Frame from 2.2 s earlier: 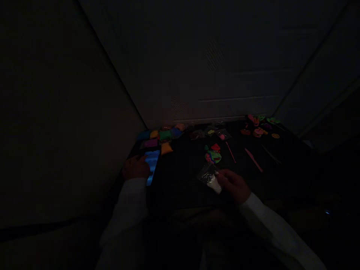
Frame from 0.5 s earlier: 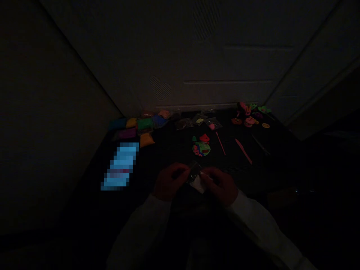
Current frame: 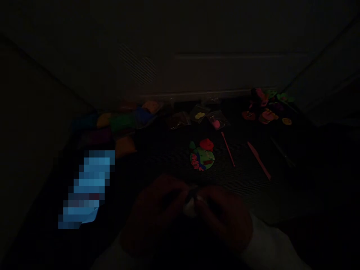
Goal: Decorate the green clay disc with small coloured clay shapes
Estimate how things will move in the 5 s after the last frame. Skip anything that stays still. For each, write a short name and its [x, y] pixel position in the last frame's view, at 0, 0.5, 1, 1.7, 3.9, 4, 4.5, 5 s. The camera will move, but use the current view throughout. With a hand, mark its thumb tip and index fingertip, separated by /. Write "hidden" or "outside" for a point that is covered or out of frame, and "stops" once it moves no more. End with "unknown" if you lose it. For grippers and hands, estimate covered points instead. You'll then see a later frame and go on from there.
small plastic bag of white clay: [191, 204] [183, 191] [177, 180] hidden hidden hidden hidden hidden
thin pink sculpting stick: [228, 149] [228, 149] [226, 144] [238, 132] [221, 151] [220, 149] [233, 131] [230, 145]
left hand: [186, 196]/[188, 192] [188, 188]/[190, 186] [168, 165]/[167, 163] [183, 172]/[187, 161] [183, 172]/[190, 158] [184, 172]/[190, 158] stops
right hand: [201, 207]/[195, 200] [199, 201]/[195, 196] [232, 159]/[230, 157] [235, 139]/[232, 134] [225, 155]/[220, 148] [228, 149]/[223, 142] [230, 139]/[231, 130] [236, 144]/[237, 141]

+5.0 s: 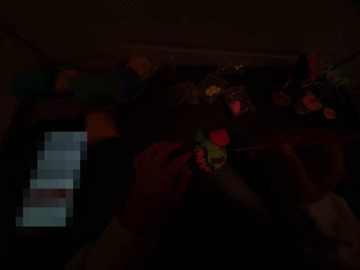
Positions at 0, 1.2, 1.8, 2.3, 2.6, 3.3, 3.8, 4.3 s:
small plastic bag of white clay: hidden [188, 173] [187, 172] [174, 165] [164, 142] [160, 144] stops
thin pink sculpting stick: [262, 147] [231, 163] [234, 168] [246, 140] [250, 130] [249, 140] [247, 147] [247, 147]
plastic bag of green clay: [94, 86] [94, 86] [94, 86] [94, 86] [94, 86] [104, 84] [182, 193] [182, 197]
left hand: [183, 169]/[190, 154] [182, 169]/[186, 154] [182, 170]/[187, 156] [178, 176]/[176, 156] [168, 160]/[172, 140] [107, 81]/[95, 71] [175, 209]/[176, 184] [178, 208]/[182, 189]
right hand: [273, 149]/[278, 144] [228, 172]/[222, 161] [225, 173]/[218, 162] [288, 151]/[271, 148] [247, 140]/[249, 143] [239, 139]/[239, 132] [225, 209]/[213, 187] [198, 208]/[198, 196]

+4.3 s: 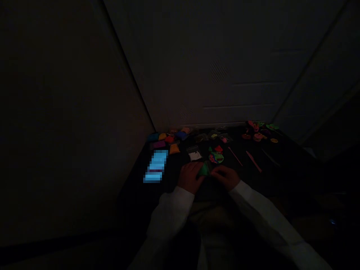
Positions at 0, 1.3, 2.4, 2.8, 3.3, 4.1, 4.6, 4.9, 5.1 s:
plastic bag of green clay: [205, 170] [200, 166] [200, 168] [200, 172] [198, 173] [197, 175] stops
left hand: [203, 176]/[204, 164] [201, 175]/[198, 175] [199, 177]/[199, 172] [200, 179]/[200, 167] [197, 180]/[199, 168] stops
right hand: [212, 173]/[212, 173] [204, 180]/[204, 179] [208, 173]/[208, 173] [209, 171]/[209, 170] [206, 173]/[204, 172] [204, 176]/[202, 175] stops

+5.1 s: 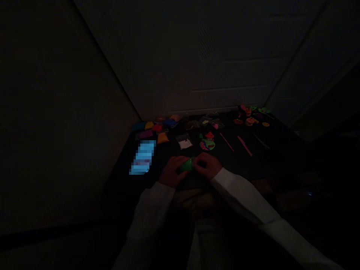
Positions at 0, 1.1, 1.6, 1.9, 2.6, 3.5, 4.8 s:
right hand: [194, 165]/[194, 165] [204, 159]/[202, 158] [202, 161]/[204, 156] [200, 163]/[202, 158] [221, 149]/[217, 149] [213, 162]/[211, 160] [199, 168]/[197, 163]

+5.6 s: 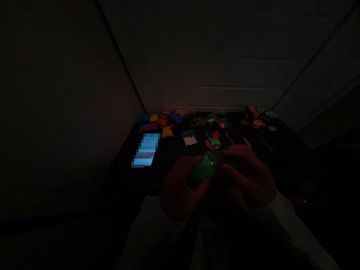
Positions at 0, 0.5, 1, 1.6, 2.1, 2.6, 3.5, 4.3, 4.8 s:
plastic bag of green clay: [205, 168] [206, 170] [208, 172] [212, 181] [210, 175] [205, 176] [204, 176] [204, 177] [208, 178]
left hand: [206, 176]/[202, 161] [204, 177]/[205, 161] [206, 179]/[209, 164] [207, 173]/[207, 171] [211, 176]/[210, 163] [215, 184]/[211, 166] [214, 184]/[207, 170] [213, 188]/[208, 174] [202, 175]/[202, 169]
right hand: [224, 169]/[224, 157] [222, 169]/[220, 164] [221, 168]/[223, 165] [220, 171]/[219, 165] [220, 175]/[218, 168] [222, 173]/[218, 163] [222, 174]/[219, 170] [221, 180]/[216, 175] [221, 176]/[217, 172]

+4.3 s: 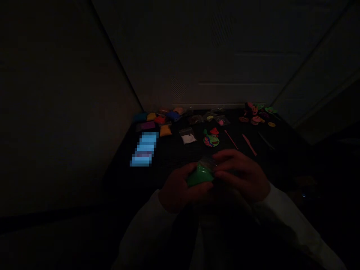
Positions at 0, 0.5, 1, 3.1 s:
left hand: [211, 185]/[207, 171] [200, 173]/[200, 166] [199, 175]/[200, 173] unknown
right hand: [219, 177]/[214, 172] [219, 173]/[215, 169] [217, 175]/[216, 167] [215, 154]/[215, 152]

